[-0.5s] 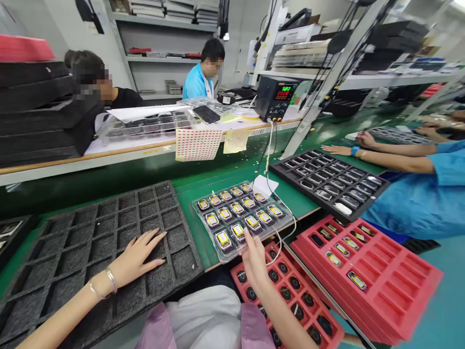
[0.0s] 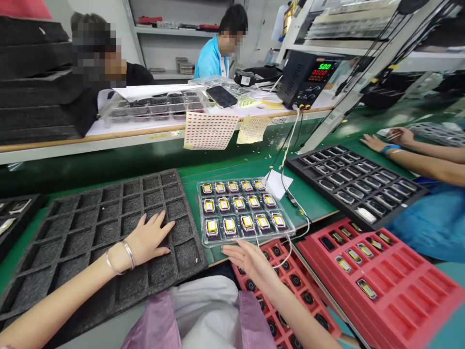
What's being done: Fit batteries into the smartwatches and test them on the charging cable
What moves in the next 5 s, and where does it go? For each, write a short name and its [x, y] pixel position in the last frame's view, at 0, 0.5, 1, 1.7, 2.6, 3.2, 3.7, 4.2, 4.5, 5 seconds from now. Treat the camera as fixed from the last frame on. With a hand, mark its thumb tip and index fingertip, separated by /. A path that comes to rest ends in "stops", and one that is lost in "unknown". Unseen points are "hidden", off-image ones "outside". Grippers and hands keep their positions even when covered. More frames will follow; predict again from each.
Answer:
clear plastic blister tray: [241, 208] [250, 208] [262, 222] [181, 259] [160, 213] [163, 245] [161, 253] [197, 253] stops
black foam grid tray: [105, 247] [105, 247] [105, 247] [105, 247] [105, 247] [105, 247] [105, 247] [138, 239] [155, 241] [172, 244]
dark smartwatch body: [207, 188] [212, 200] [224, 258] [237, 310] [154, 275] [81, 275] [94, 246] [113, 228] [113, 228] [142, 241]
purple smartwatch body: [220, 187] [224, 194] [227, 230] [204, 312] [137, 253] [100, 248] [115, 235] [135, 219] stops
purple smartwatch body: [233, 186] [236, 188] [230, 205] [169, 304] [126, 231] [124, 221] [142, 222] [185, 225] stops
purple smartwatch body: [246, 185] [246, 184] [232, 187] [129, 301] [108, 214] [130, 208] [153, 216] [191, 218] stops
left hand: [165, 248]/[173, 222] [165, 247]/[174, 226] [193, 244]/[194, 220] [97, 268]/[112, 253] [40, 242]/[71, 235] [54, 295]/[93, 250] [84, 231]/[103, 222] [67, 243]/[60, 226] [95, 253]/[82, 232] [129, 252]/[146, 249]
right hand: [237, 239]/[233, 241] [258, 227]/[265, 219] [314, 241]/[305, 225] [196, 212]/[185, 207] [171, 191]/[174, 182] [201, 259]/[199, 242] [196, 249]/[206, 220] [219, 220]/[220, 216] [221, 215]/[220, 210] [187, 225]/[178, 234]

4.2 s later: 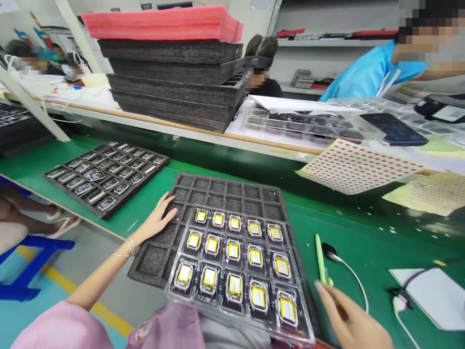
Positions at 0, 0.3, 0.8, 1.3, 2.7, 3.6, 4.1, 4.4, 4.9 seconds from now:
black foam grid tray: [220, 242] [235, 256] [248, 271] stops
dark smartwatch body: [201, 216] [201, 216] [223, 247] hidden [224, 222] [224, 225] [223, 222] [224, 224] [225, 229]
purple smartwatch body: [219, 220] [219, 220] [219, 220] [243, 250] [242, 239] [246, 230] [242, 225] [239, 231] [240, 229]
left hand: [176, 208]/[175, 193] [187, 228]/[185, 206] [215, 252]/[227, 259] [227, 254]/[233, 258] [232, 225]/[234, 209] [229, 229]/[233, 213] [228, 225]/[230, 220] unknown
right hand: [317, 292]/[312, 283] [323, 289]/[316, 276] [282, 273]/[265, 271] [249, 259]/[245, 256] [247, 236]/[237, 228] [254, 225]/[240, 215] [248, 222]/[239, 214] [251, 231]/[239, 223] [250, 229]/[241, 220]

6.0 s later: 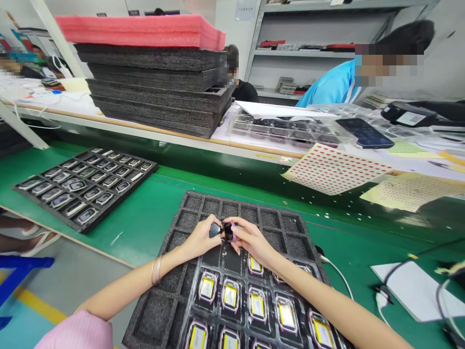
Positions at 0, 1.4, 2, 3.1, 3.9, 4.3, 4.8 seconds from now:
dark smartwatch body: [215, 230] [215, 230] [198, 197] [193, 204] stops
purple smartwatch body: [229, 231] [227, 232] [224, 207] [209, 206] stops
purple smartwatch body: [255, 264] [255, 264] [255, 264] [258, 268] [257, 260] [247, 246] [248, 246]
purple smartwatch body: [277, 271] [277, 271] [277, 271] [282, 278] [278, 266] [279, 250] [270, 245]
left hand: [223, 234]/[221, 228] [222, 235]/[222, 229] [204, 206]/[202, 189] [251, 268]/[256, 275] [269, 255]/[265, 261] [259, 233]/[260, 245] [256, 255]/[260, 239]
right hand: [232, 228]/[225, 221] [231, 229]/[224, 222] [219, 210]/[219, 203] [294, 282]/[280, 284] [276, 267]/[269, 261] [271, 238]/[267, 236] [272, 247]/[264, 225]

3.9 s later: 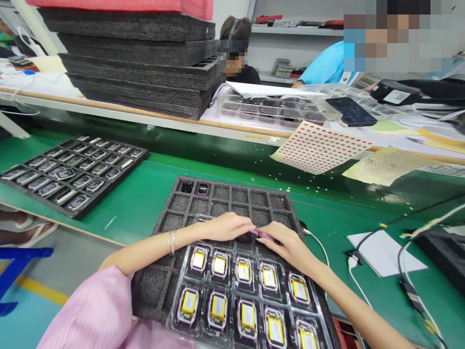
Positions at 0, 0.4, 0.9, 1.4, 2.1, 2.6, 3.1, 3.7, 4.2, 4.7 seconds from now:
purple smartwatch body: [246, 234] [238, 221] [238, 222] [239, 223] [238, 223] [239, 226] [238, 226] [239, 223] [237, 222] [234, 221]
purple smartwatch body: [263, 235] [264, 221] [257, 217] [265, 226] [253, 226] [252, 226] [251, 226] [251, 226] hidden hidden
left hand: [256, 227]/[253, 234] [248, 208]/[249, 220] [245, 228]/[249, 215] [244, 231]/[248, 213] [242, 231]/[247, 217] [242, 232]/[249, 220] stops
right hand: [263, 237]/[257, 233] [259, 213]/[256, 212] [260, 220]/[253, 202] [271, 222]/[254, 210] [256, 226]/[248, 213] stops

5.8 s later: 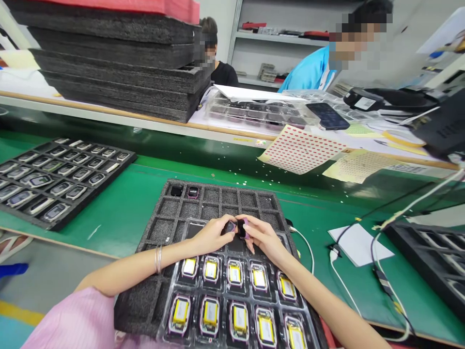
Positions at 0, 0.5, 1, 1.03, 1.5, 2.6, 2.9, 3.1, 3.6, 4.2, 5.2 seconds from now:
dark smartwatch body: [176, 191] [176, 191] [176, 191] [176, 191] [178, 191] [219, 211] [213, 219] [219, 235] [233, 221] [223, 227] [221, 232]
purple smartwatch body: [229, 228] [223, 202] [216, 198] [215, 198] [209, 194] stops
purple smartwatch body: [241, 228] [242, 210] [230, 195] [231, 194] [229, 197] stops
white charging cable: [312, 257] [312, 257] [312, 257] [312, 257] [312, 257] [312, 257] [303, 282] [297, 297] [274, 298] [268, 306] [263, 306]
left hand: [233, 232]/[240, 223] [228, 208]/[230, 194] [218, 197]/[214, 188] [218, 198]/[213, 188] [183, 185]/[179, 184] [220, 203]/[225, 206] [219, 212]/[222, 216] [226, 226]/[227, 227] [223, 221]/[219, 225] [220, 220]/[221, 231] [224, 237]/[225, 239]
right hand: [243, 226]/[236, 215] [245, 206]/[237, 198] [227, 192]/[225, 188] [226, 193]/[225, 189] [285, 202]/[283, 201] [240, 217]/[239, 217] [224, 236]/[223, 222] [215, 240]/[215, 224] [237, 218]/[232, 211] [223, 238]/[219, 217] [224, 240]/[218, 221]

